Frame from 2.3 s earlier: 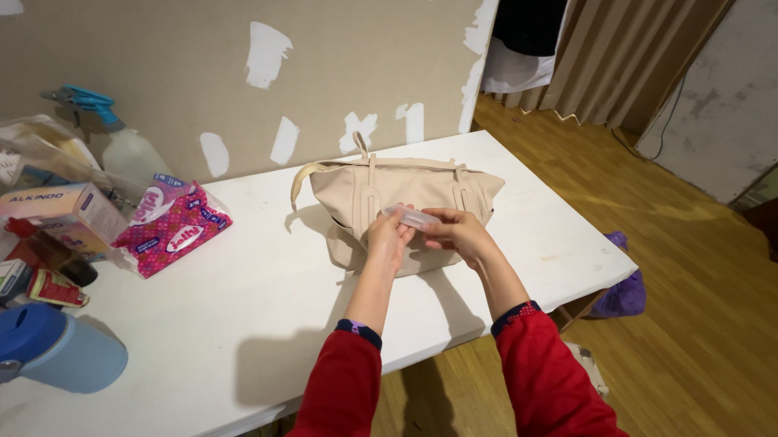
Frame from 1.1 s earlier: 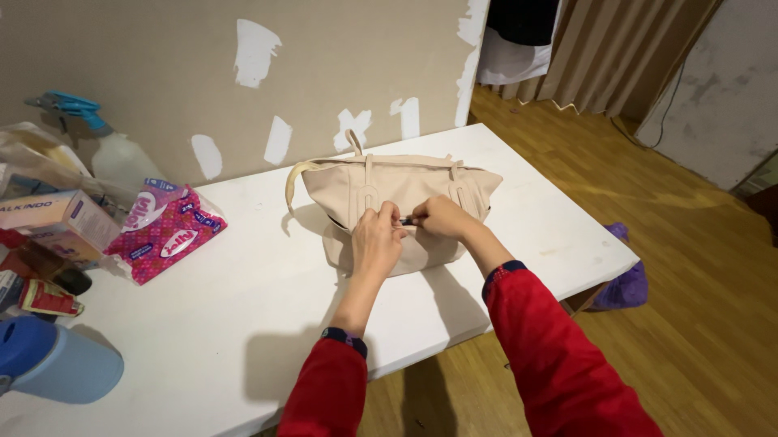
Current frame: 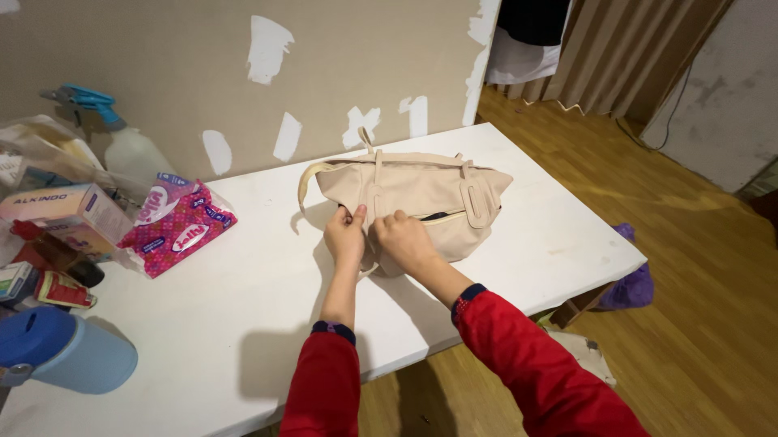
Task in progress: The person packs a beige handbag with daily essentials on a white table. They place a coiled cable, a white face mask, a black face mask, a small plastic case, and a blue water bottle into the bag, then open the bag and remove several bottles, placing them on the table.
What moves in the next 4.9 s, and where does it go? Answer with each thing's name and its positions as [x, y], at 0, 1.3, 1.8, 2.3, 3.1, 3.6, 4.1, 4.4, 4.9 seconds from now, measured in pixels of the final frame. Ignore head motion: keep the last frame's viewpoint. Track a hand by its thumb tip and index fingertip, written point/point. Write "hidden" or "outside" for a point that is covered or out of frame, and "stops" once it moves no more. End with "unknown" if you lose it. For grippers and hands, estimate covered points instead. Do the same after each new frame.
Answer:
beige handbag: [411, 206] [418, 211] [417, 214] [412, 215] [406, 216] [387, 207] [380, 214] [385, 216] [374, 221]
left hand: [364, 207]/[355, 223] [370, 232]/[365, 216] [372, 239]/[360, 241] [375, 244]/[360, 236] [394, 223]/[367, 209] [351, 231]/[345, 209] [344, 236]/[339, 232] [354, 252]/[354, 248] [315, 240]/[312, 223]
right hand: [383, 234]/[386, 228] [354, 207]/[347, 162] [370, 181]/[373, 160] [456, 200]/[453, 156] [444, 172]/[456, 190] [404, 158]/[401, 173] [381, 192]/[391, 144] [381, 155]/[379, 159] [365, 129]/[372, 128]

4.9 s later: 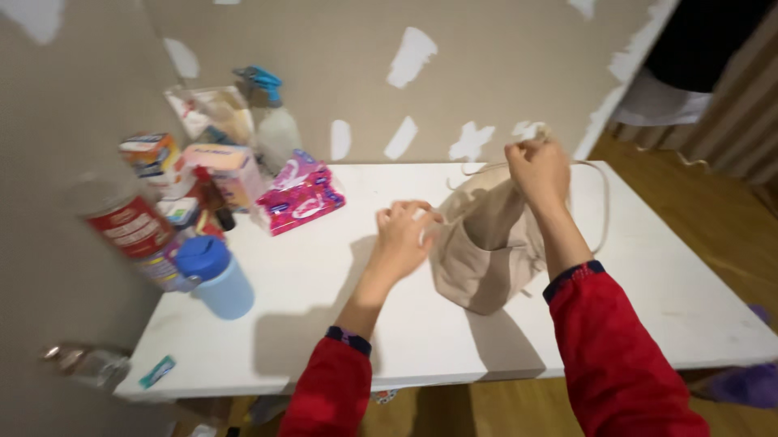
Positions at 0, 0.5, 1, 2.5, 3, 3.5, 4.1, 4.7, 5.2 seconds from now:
beige handbag: [494, 233] [495, 223] [495, 223] [531, 224] [513, 242] [510, 246] [518, 238] [524, 242] [518, 240]
blue water bottle: [216, 278] [216, 278] [258, 248] [484, 232] [509, 185] [510, 194] [494, 210] [501, 216] [494, 214]
left hand: [436, 236]/[438, 220] [195, 235]/[145, 237] [270, 246]/[229, 219] [456, 244]/[459, 239] [475, 259]/[473, 251] [479, 259]/[476, 251] [488, 256]/[484, 253] [490, 258]/[474, 240] [489, 260]/[455, 222]
right hand: [511, 145]/[515, 145] [253, 264]/[263, 204] [253, 271]/[272, 216] [496, 192]/[490, 168] [519, 170]/[550, 136] [508, 183]/[557, 151] [488, 219]/[515, 167] [494, 224]/[524, 178] [488, 221]/[529, 175]

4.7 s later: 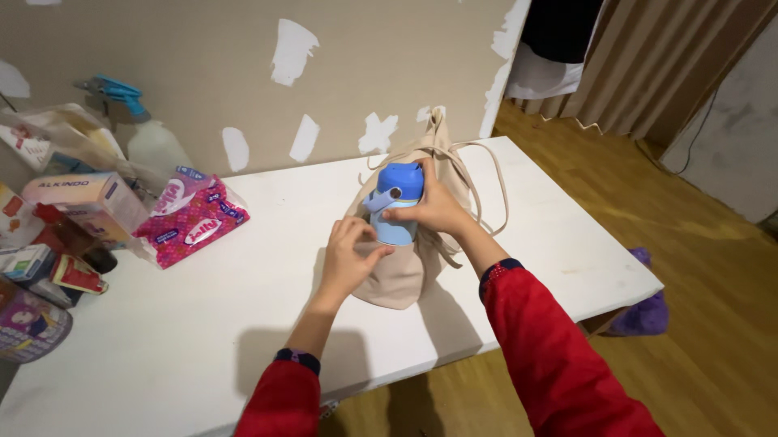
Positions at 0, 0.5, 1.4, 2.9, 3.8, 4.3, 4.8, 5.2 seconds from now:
beige handbag: [411, 231] [412, 226] [410, 229] [409, 225] [408, 217] [417, 220] [416, 214] [408, 221]
blue water bottle: [397, 206] [418, 218] [388, 215] [387, 226] [387, 233] [403, 238] [225, 266] [225, 266]
left hand: [391, 250]/[371, 237] [395, 252]/[358, 220] [404, 226]/[359, 206] [383, 260]/[376, 237] [387, 248]/[382, 245] [391, 207]/[365, 194] [385, 205]/[364, 201] [370, 213]/[367, 206]
right hand: [386, 217]/[409, 166] [380, 215]/[415, 161] [418, 209]/[413, 160] [385, 212]/[417, 167] [382, 232]/[417, 199] [431, 211]/[437, 185] [377, 240]/[381, 222] [441, 187]/[442, 155]

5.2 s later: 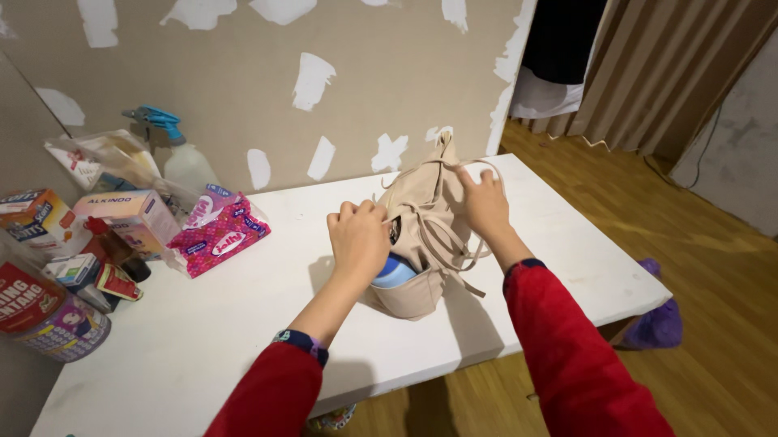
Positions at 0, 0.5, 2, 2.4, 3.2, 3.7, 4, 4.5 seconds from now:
beige handbag: [423, 233] [394, 242] [403, 250] [402, 252] [396, 250] stops
left hand: [389, 225]/[385, 218] [333, 205]/[328, 206] [359, 248]/[374, 220] [360, 218]/[360, 215] [325, 212]/[306, 208] [318, 242]/[322, 219] [322, 245]/[329, 216] [321, 250]/[327, 217]
right hand: [454, 202]/[454, 171] [433, 180]/[432, 173] [471, 240]/[475, 235] [467, 198]/[465, 190] [413, 171]/[420, 158] [346, 242]/[340, 234] [345, 257]/[326, 245] [352, 213]/[352, 215]

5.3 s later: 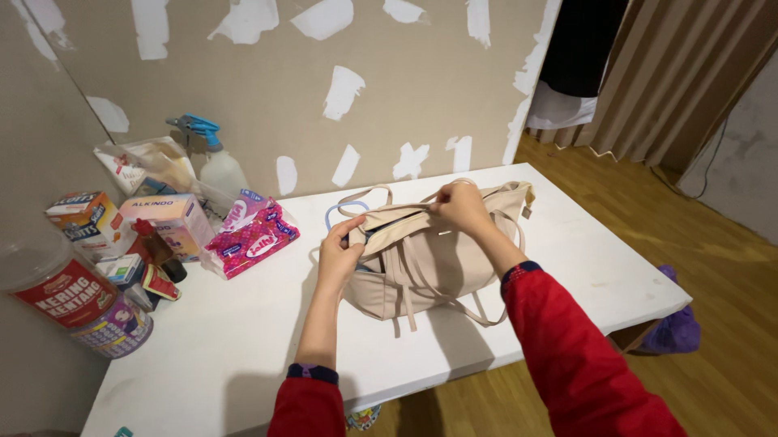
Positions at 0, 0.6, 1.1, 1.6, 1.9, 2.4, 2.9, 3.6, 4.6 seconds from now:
beige handbag: [428, 252] [440, 250] [443, 249] [443, 251] [447, 252] [436, 253] [421, 256] [431, 264] [431, 253]
left hand: [360, 248]/[363, 218] [427, 258]/[433, 248] [436, 298]/[445, 292] [450, 284]/[448, 278] [427, 251]/[430, 235] [368, 218]/[366, 204] [415, 264]/[408, 254] [418, 263]/[407, 255] [444, 256]/[446, 251]
right hand: [431, 207]/[439, 203] [462, 217]/[469, 217] [532, 195]/[536, 194] [526, 207]/[541, 198] [490, 261]/[500, 236] [502, 281]/[500, 243] [485, 285]/[467, 242] [489, 262]/[478, 251] [465, 256]/[466, 249]

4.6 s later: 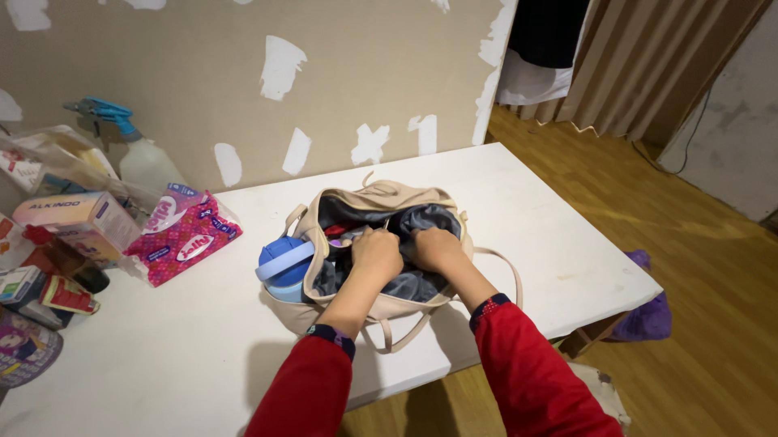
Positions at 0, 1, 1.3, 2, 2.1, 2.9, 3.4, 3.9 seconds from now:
beige handbag: [379, 249] [365, 249] [348, 251] [338, 254] stops
clear bottle with yellow cap: hidden [419, 218] [403, 216] [378, 215] [382, 207] [504, 167] [522, 186] [520, 170]
left hand: [391, 253]/[394, 246] [350, 259]/[331, 212] [307, 244]/[295, 206] [358, 228]/[346, 219] [380, 221]/[359, 197] [495, 184]/[485, 167] [508, 203]/[501, 182] [501, 213]/[493, 180]
right hand: [416, 250]/[419, 243] [423, 196]/[431, 187] [401, 213]/[412, 198] [382, 223]/[389, 203] [387, 214]/[391, 194] [500, 205]/[503, 189] [518, 212]/[521, 198] [515, 198]/[521, 185]

